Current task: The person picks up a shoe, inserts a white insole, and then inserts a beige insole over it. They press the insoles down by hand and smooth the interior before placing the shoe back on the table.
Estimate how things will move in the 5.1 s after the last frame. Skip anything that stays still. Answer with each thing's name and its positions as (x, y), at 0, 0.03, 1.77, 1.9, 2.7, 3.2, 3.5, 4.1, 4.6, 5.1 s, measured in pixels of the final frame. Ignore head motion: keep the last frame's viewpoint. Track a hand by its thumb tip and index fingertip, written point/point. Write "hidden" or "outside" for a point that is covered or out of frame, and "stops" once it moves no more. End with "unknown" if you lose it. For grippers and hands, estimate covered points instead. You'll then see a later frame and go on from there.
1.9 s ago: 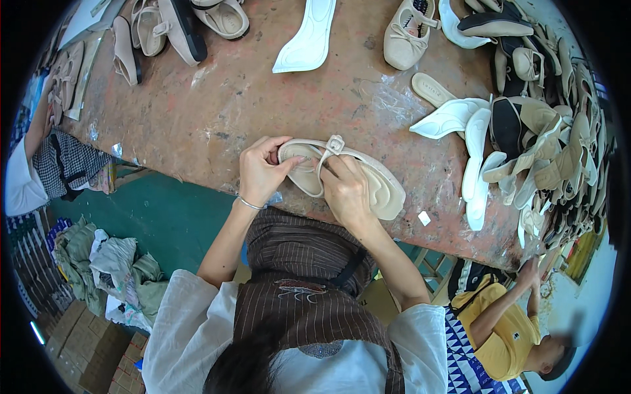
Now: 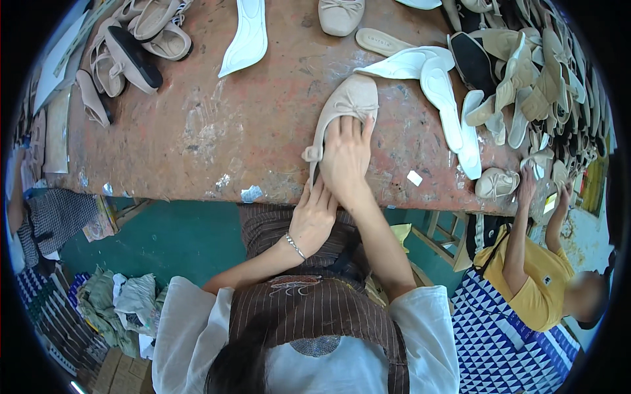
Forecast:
beige ballet flat with bow and strap: (340, 128) (342, 128) (164, 19) (155, 17) stops
beige ballet flat with bow and strap: (341, 14) (341, 14) (341, 14) (341, 14) (305, 145) (307, 144) (304, 145) (304, 146) (305, 142) (321, 118)
beige insole with white underside: (442, 101) (442, 101) (441, 92) (462, 104) (437, 182) (319, 153) (307, 150) (304, 149) (309, 146) (322, 157)
left hand: (331, 208)/(332, 186) (333, 206)/(334, 183) (184, 27)/(180, 12) (286, 12)/outside (314, 173)/(314, 156) (262, 156)/(239, 137) (269, 156)/(243, 134) (258, 140)/(252, 137) (253, 139)/(250, 142) (334, 202)/(329, 168)
right hand: (331, 138)/(337, 120) (333, 135)/(340, 120) (436, 127)/(449, 113) (456, 138)/(470, 121) (457, 174)/(445, 143) (323, 166)/(311, 154) (295, 159)/(287, 151) (296, 167)/(283, 150) (311, 163)/(306, 145) (334, 167)/(333, 144)

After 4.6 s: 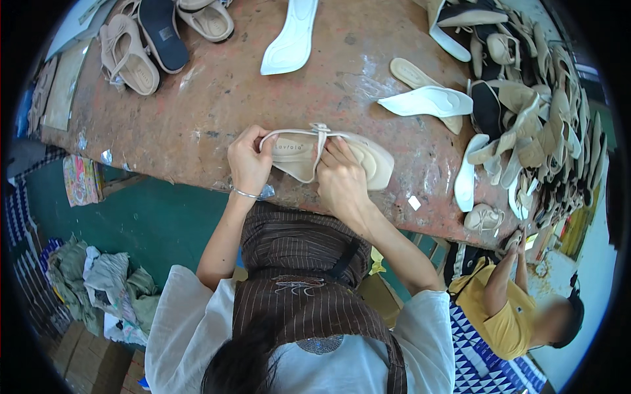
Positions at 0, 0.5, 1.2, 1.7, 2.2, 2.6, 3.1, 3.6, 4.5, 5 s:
beige ballet flat with bow and strap: (325, 155) (346, 135) (341, 134) (343, 131) (336, 124) (154, 25) (158, 15) stops
beige ballet flat with black sole: (486, 108) (486, 108) (486, 108) (486, 108) (486, 108) (486, 108) (474, 113) (359, 129) (316, 160) (318, 158)
beige insole with white underside: (333, 161) (344, 173) hidden hidden hidden hidden hidden hidden hidden hidden
beige insole with white underside: (427, 101) (427, 101) (427, 101) (427, 101) (427, 101) (423, 109) (458, 197) (436, 201) (358, 166) (331, 162)
left hand: (274, 141)/(271, 144) (339, 215)/(341, 183) (334, 208)/(335, 182) (334, 206)/(337, 184) (338, 196)/(333, 176) (194, 84)/(185, 78) (483, 105)/(481, 87) (367, 169)/(356, 145) (280, 165)/(256, 131) (283, 158)/(268, 140)
right hand: (327, 175)/(324, 158) (350, 184)/(354, 163) (331, 146)/(340, 121) (332, 154)/(349, 123) (333, 129)/(333, 130) (403, 124)/(417, 101) (446, 204)/(453, 187) (444, 198)/(426, 179) (342, 184)/(330, 169) (309, 173)/(301, 164)

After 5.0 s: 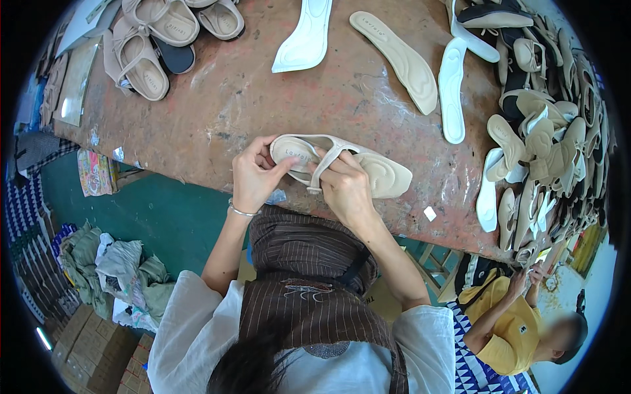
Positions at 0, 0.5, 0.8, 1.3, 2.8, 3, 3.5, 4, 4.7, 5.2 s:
beige ballet flat with black sole: (330, 161) (331, 165) (333, 160) (353, 135) (348, 121) (249, 24) hidden hidden hidden hidden
beige ballet flat with bow and strap: hidden hidden hidden hidden hidden (570, 63) (570, 63) (565, 55) (568, 56) (360, 153)
beige insole with white underside: (343, 167) (346, 172) (344, 166) (342, 178) (349, 128) hidden hidden hidden hidden hidden
beige insole with white underside: (452, 91) (452, 91) (452, 91) (452, 91) (452, 91) (453, 78) (454, 128) (453, 201) (450, 200) (477, 204)
left hand: (294, 160)/(279, 141) (281, 139)/(278, 143) (279, 138)/(275, 143) (346, 216)/(352, 191) (342, 186)/(341, 173) (251, 125)/(248, 111) (503, 54)/(514, 52) (552, 51)/(551, 43) (555, 53)/(552, 52) (282, 116)/(299, 118)
right hand: (321, 177)/(312, 168) (312, 182)/(295, 165) (337, 188)/(334, 171) (350, 187)/(351, 176) (378, 135)/(370, 119) (436, 108)/(451, 97) (451, 156)/(464, 128) (452, 193)/(447, 181) (465, 200)/(443, 174) (473, 214)/(468, 194)

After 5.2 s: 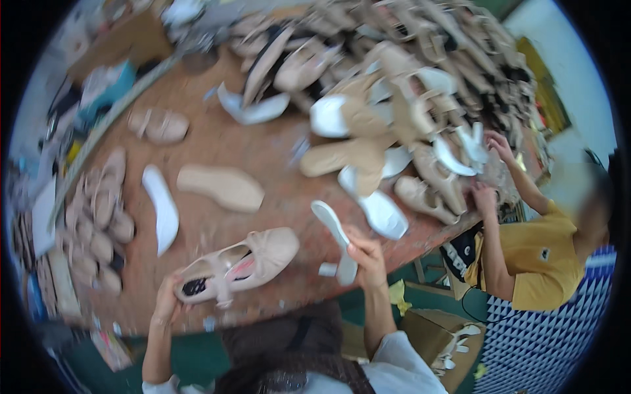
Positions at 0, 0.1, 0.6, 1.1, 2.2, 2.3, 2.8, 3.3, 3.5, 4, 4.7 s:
beige ballet flat with bow and strap: (240, 266) (238, 287) (232, 287) (232, 282) (239, 283) (238, 281) (240, 261) (243, 253) (246, 251) (248, 250) (254, 250)
beige insole with white underside: (337, 241) (298, 259) (254, 283) (238, 282) (245, 283) (244, 281) (246, 291) (240, 264) (244, 257) hidden hidden
left hand: (178, 273)/(194, 265) (190, 289)/(197, 279) (221, 299)/(195, 283) (227, 302)/(200, 282) (206, 279)/(203, 283) (205, 280)/(203, 286) (280, 310)/(269, 289) (275, 309)/(267, 289) (278, 312)/(270, 292) (275, 311)/(270, 294) (273, 310)/(267, 290)
right hand: (347, 249)/(330, 238) (317, 273)/(307, 251) (258, 293)/(243, 286) (241, 291)/(227, 288) (253, 303)/(236, 290) (254, 295)/(239, 287) (255, 297)/(250, 290) (250, 270)/(241, 249) (254, 285)/(251, 263) (253, 263)/(251, 245) (253, 256)/(257, 253)

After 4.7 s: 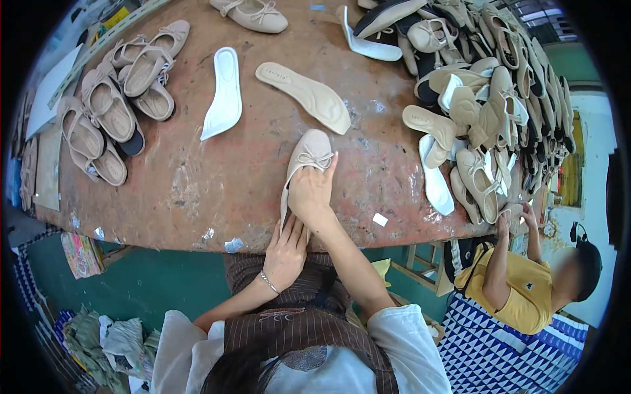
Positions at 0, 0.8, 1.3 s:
beige ballet flat with bow and strap: (307, 177) (114, 63) (107, 82)
beige ballet flat with black sole: (388, 17) (388, 17) (347, 11)
beige insole with white underside: (306, 95) (312, 105) (393, 191)
left hand: (302, 247)/(304, 224) (161, 48)/(152, 23) (343, 8)/(338, 9)
right hand: (299, 184)/(302, 182) (298, 108)/(307, 83) (410, 178)/(384, 165)

